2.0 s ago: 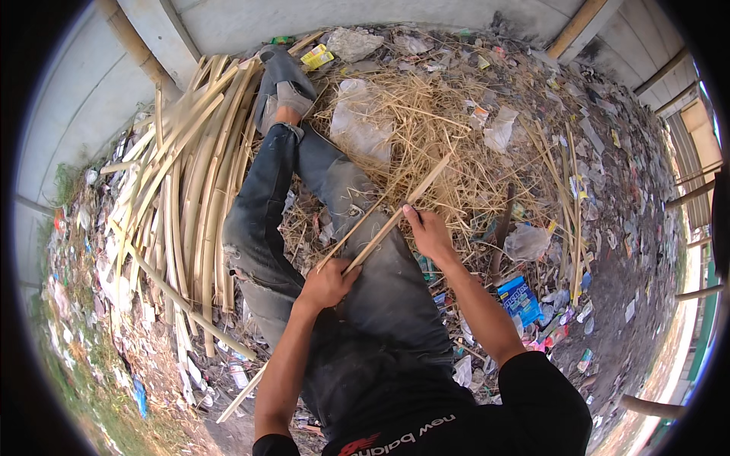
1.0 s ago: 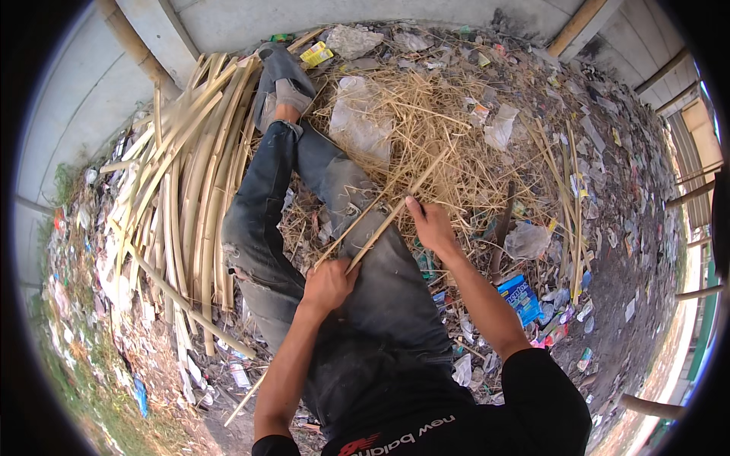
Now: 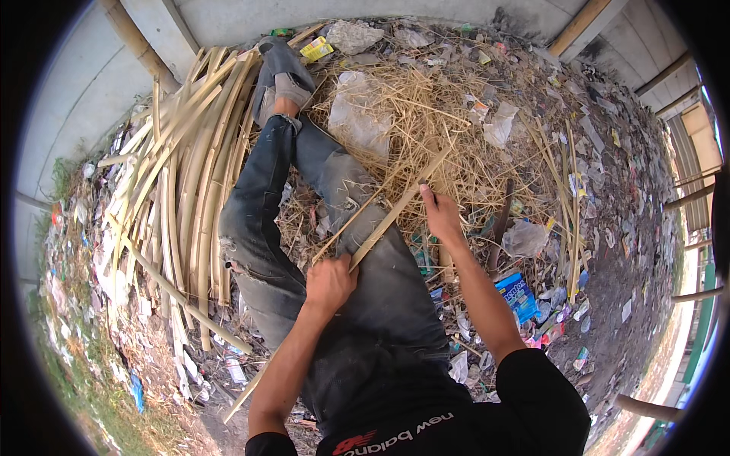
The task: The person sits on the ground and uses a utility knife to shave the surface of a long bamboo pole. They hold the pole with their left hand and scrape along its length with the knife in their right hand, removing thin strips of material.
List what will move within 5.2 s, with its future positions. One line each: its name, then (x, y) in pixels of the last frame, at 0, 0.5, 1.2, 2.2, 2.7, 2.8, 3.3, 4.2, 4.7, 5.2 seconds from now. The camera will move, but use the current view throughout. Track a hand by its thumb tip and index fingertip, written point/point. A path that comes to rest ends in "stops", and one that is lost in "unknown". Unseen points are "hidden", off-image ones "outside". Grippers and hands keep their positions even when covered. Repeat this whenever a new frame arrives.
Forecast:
long flat bamboo strip: (351, 264) (350, 262) (342, 262) (350, 246) (352, 243) (353, 241) (360, 233) (365, 230) (358, 237) (370, 221)
blue utility knife: (432, 194) (406, 221) (398, 215) (429, 180) (431, 176) (410, 198) (385, 218) (425, 187) (425, 176) (382, 221)
left hand: (356, 265)/(344, 268) (356, 264)/(344, 266) (264, 381)/(248, 369) (276, 337)/(269, 335) (280, 331)/(270, 334) (280, 329)/(267, 334) (313, 302)/(296, 307) (329, 291)/(312, 295) (309, 311)/(291, 316) (349, 272)/(332, 275)
right hand: (416, 193)/(420, 213) (399, 210)/(409, 228) (393, 212)/(401, 231) (418, 179)/(423, 204) (418, 172)/(422, 198) (405, 189)/(413, 212) (375, 216)/(384, 231) (417, 181)/(422, 206) (415, 173)/(422, 200) (372, 217)/(388, 234)

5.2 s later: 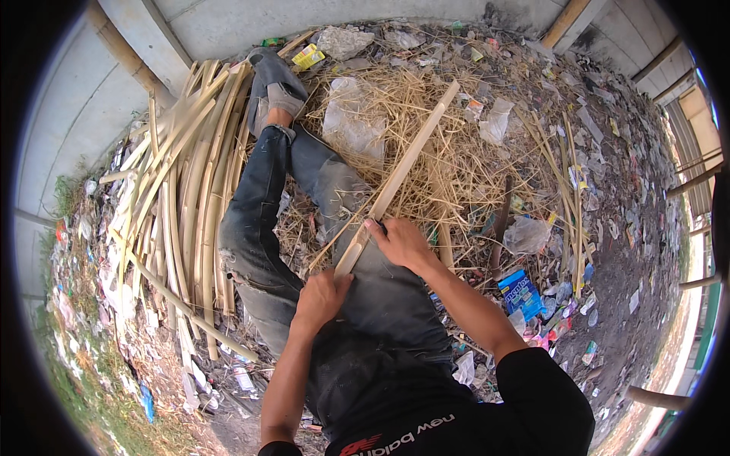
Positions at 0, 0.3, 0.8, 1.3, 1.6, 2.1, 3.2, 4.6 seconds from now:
blue utility knife: (380, 226) (383, 228) (426, 202) (429, 187) (446, 172) (437, 170) (437, 167) (402, 239)
left hand: (348, 278)/(333, 281) (354, 269)/(338, 272) (346, 275)/(335, 273) (330, 290)/(326, 277) (307, 312)/(303, 300) (305, 312)/(301, 303) (307, 310)/(303, 301) (346, 279)/(337, 284)
right hand: (369, 223)/(386, 238) (373, 229)/(389, 245) (400, 204)/(416, 214) (411, 178)/(422, 201) (427, 162)/(435, 188) (434, 165)/(435, 189) (431, 160)/(434, 188) (396, 214)/(399, 238)

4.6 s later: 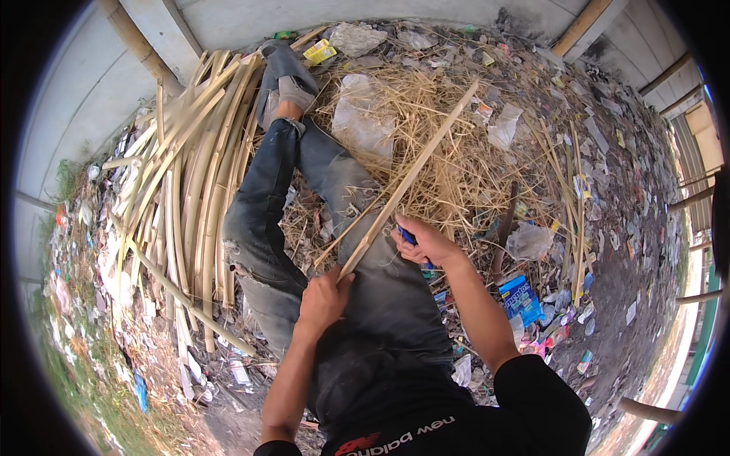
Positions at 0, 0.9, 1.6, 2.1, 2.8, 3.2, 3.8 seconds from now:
long flat bamboo strip: (382, 219) (376, 231) (353, 253) (361, 245) (374, 228) (368, 235) (374, 223)
blue utility knife: (408, 238) (427, 190) (455, 171) (398, 228) (428, 233) (464, 203) (393, 220)
left hand: (349, 276)/(340, 281) (324, 302)/(324, 286) (273, 336)/(272, 318) (304, 313)/(306, 293) (350, 265)/(345, 254) (349, 269)/(343, 260) (350, 268)/(343, 268)
right hand: (404, 213)/(405, 238) (418, 187)/(423, 190) (448, 167)/(452, 182) (389, 222)/(401, 233) (413, 220)/(423, 238) (444, 212)/(460, 198) (386, 213)/(400, 229)

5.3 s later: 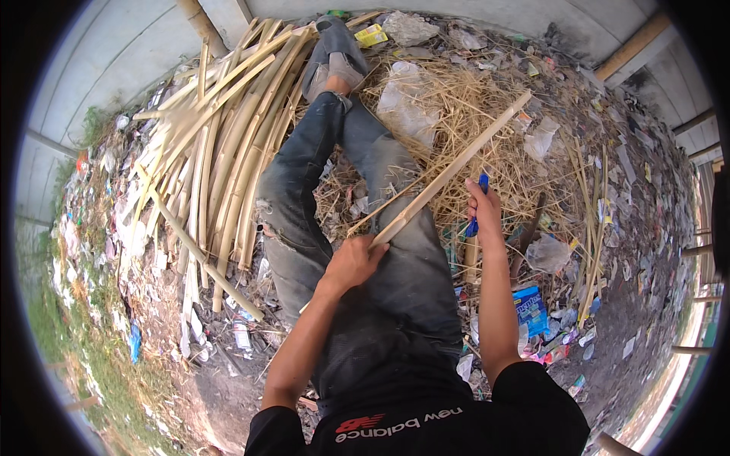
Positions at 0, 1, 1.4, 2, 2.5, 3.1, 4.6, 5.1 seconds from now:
long flat bamboo strip: (412, 209) (408, 210) (408, 210) (401, 229) (371, 250) (379, 231) (363, 235) (340, 262)
blue utility knife: (481, 192) (439, 204) (417, 215) (426, 218) (530, 197) (461, 191) (473, 168) (445, 208)
left hand: (386, 245)/(371, 250) (389, 250)/(380, 220) (390, 250)/(382, 218) (363, 277)/(363, 245) (274, 345)/(269, 317) (320, 291)/(309, 266) (303, 293)/(289, 263) (392, 239)/(394, 209)
right hand: (468, 179)/(471, 201) (432, 198)/(437, 213) (410, 215)/(424, 226) (414, 216)/(428, 228) (523, 184)/(519, 201) (445, 182)/(445, 191) (456, 156)/(460, 170) (428, 203)/(434, 219)

